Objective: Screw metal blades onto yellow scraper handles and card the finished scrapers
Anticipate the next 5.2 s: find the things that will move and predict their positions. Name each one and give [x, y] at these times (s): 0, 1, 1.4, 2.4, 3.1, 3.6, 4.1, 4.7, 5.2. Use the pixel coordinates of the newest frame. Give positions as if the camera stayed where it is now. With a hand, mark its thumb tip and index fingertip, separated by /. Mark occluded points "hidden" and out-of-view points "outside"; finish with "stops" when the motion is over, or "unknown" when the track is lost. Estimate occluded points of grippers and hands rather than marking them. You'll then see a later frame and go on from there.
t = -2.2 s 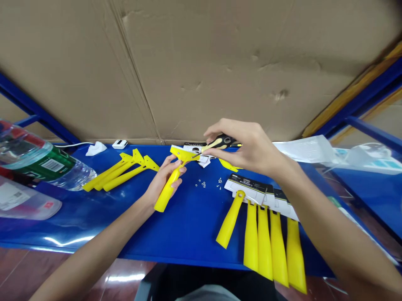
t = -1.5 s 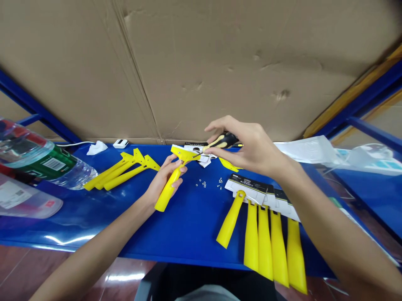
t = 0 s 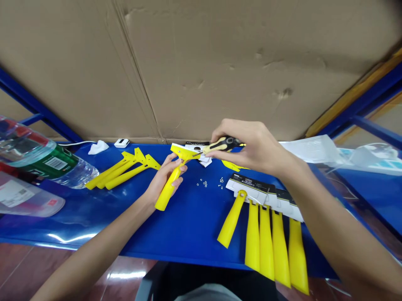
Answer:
black and yellow screwdriver: [220, 145] [209, 148] [208, 144] [206, 143] [201, 144] [204, 148] [203, 150] [209, 148] [204, 148]
yellow scraper with blade: [172, 177] [170, 176] [169, 176] [163, 170] [167, 175] [172, 179] [175, 181] stops
left hand: [183, 160]/[180, 153] [180, 159]/[174, 154] [177, 156]/[170, 153] [168, 151]/[161, 148] [176, 155]/[170, 152] [184, 161]/[177, 156] [185, 163]/[180, 158] [189, 164]/[183, 159] [189, 165]/[184, 159]
right hand: [210, 154]/[210, 142] [201, 150]/[206, 148] [200, 138]/[212, 144] [205, 146]/[206, 142] [207, 150]/[200, 144] [207, 153]/[198, 146] [202, 156]/[195, 138] [202, 156]/[196, 134] [202, 157]/[195, 138]

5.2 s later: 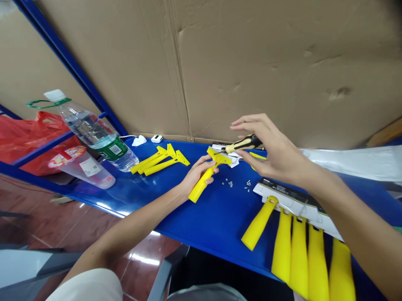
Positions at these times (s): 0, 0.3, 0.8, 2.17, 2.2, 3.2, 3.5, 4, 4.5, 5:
black and yellow screwdriver: [240, 145] [241, 144] [243, 143] [246, 144] [246, 144] [240, 149] [243, 159] [243, 145] [237, 148] [236, 146]
yellow scraper with blade: [205, 176] [205, 176] [206, 177] [207, 179] [207, 179] [207, 180] [205, 179] [192, 161] stops
left hand: [219, 162]/[213, 156] [219, 161]/[213, 157] [220, 163]/[215, 158] [220, 165]/[215, 158] [220, 165]/[215, 158] [219, 165]/[215, 160] [219, 162]/[214, 156] [200, 145]/[194, 141] stops
right hand: [236, 154]/[232, 135] [237, 152]/[233, 136] [237, 151]/[236, 134] [241, 151]/[237, 133] [241, 151]/[237, 134] [233, 155]/[241, 151] [238, 164]/[241, 161] [233, 151]/[243, 152] [232, 152]/[235, 152] [225, 150]/[235, 153]

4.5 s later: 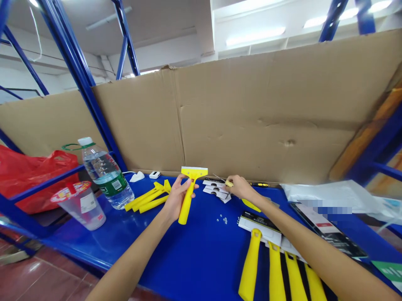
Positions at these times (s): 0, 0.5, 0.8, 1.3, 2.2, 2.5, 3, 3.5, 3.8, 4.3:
black and yellow screwdriver: [228, 183] [227, 182] [226, 181] [231, 184] [256, 159] [262, 155] [276, 151] [284, 149] [261, 159] [283, 144]
yellow scraper with blade: [188, 196] [189, 196] [188, 195] [178, 190] [220, 148] [227, 168] [245, 169] [225, 180] [226, 202] [240, 183]
black and white packaging card: hidden hidden [213, 182] [214, 170] [223, 161] [230, 155] [240, 146] [231, 147] [233, 173] [254, 157]
left hand: [194, 180]/[189, 176] [195, 181]/[189, 177] [193, 178]/[188, 176] [178, 173]/[177, 170] [221, 133]/[213, 126] [233, 148]/[229, 143] [224, 133]/[232, 141] [225, 143]/[222, 140] [243, 163]/[244, 152] [247, 164]/[255, 170]
right hand: [224, 187]/[227, 188] [218, 186]/[227, 188] [220, 186]/[226, 186] [235, 180]/[221, 177] [238, 163]/[245, 165] [243, 157]/[252, 160] [257, 146]/[262, 150] [261, 147]/[257, 135] [244, 167]/[241, 158] [265, 148]/[266, 150]

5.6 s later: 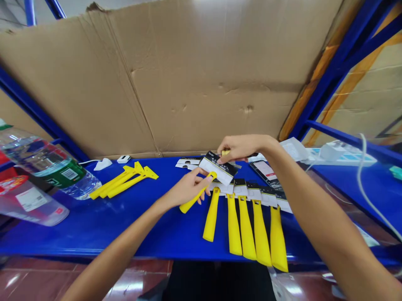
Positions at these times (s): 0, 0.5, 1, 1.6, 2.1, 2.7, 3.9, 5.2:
black and yellow screwdriver: [225, 153] [222, 161] [212, 171] [208, 172] [206, 174] [227, 149] [217, 144] [192, 168]
yellow scraper with blade: [198, 192] [210, 202] [221, 201] [213, 207] stops
black and white packaging card: [218, 168] [217, 184] [225, 189] [229, 188] stops
yellow scraper handle: [131, 183] [131, 183] [131, 183] [131, 183] [138, 167] [167, 164] [170, 172] [162, 180]
metal blade with yellow clamp plate: hidden hidden hidden hidden hidden [219, 166] [208, 149] [181, 176]
left hand: [215, 177]/[211, 179] [209, 216]/[215, 195] [214, 211]/[227, 191] [151, 182]/[153, 179] [144, 170]/[144, 167] [174, 160]/[176, 159] [180, 168]/[183, 169] [180, 169]/[182, 174]
right hand: [217, 164]/[231, 162] [214, 175]/[229, 171] [209, 188]/[211, 180] [211, 189]/[209, 179] [208, 190]/[206, 183] [224, 160]/[223, 156] [208, 152]/[213, 153] [184, 171]/[184, 175]

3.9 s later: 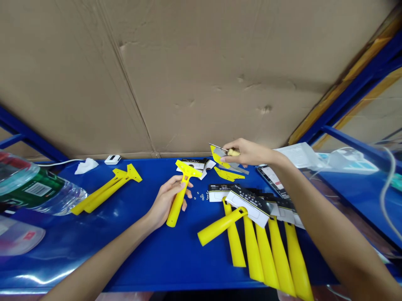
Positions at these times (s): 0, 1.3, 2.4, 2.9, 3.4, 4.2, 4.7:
black and yellow screwdriver: [231, 152] [203, 183] [205, 173] [206, 170] stops
yellow scraper handle: [180, 195] [171, 207] [178, 213] [181, 218] stops
metal blade with yellow clamp plate: [219, 156] [190, 191] [199, 183] [204, 189] stops
left hand: [188, 182]/[189, 180] [189, 184]/[189, 187] [194, 186]/[196, 200] [199, 196]/[197, 209] [198, 196]/[198, 209] [199, 197]/[199, 210] [200, 199]/[198, 212]
right hand: [221, 161]/[224, 161] [194, 187]/[193, 191] [192, 182]/[202, 184] [193, 184]/[198, 177] stops

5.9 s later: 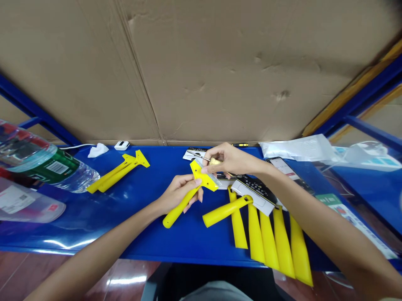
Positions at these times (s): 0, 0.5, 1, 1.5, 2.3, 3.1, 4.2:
yellow scraper handle: [188, 196] [186, 195] [184, 192] [182, 190] [181, 189] [184, 194] [183, 193]
metal blade with yellow clamp plate: [208, 172] [203, 170] [198, 165] [196, 162] [192, 161] [200, 167] [199, 168]
left hand: [202, 180]/[201, 192] [199, 178]/[197, 190] [196, 174]/[194, 189] [192, 169]/[193, 186] [192, 167]/[193, 184] [196, 173]/[195, 189] [194, 172]/[192, 188]

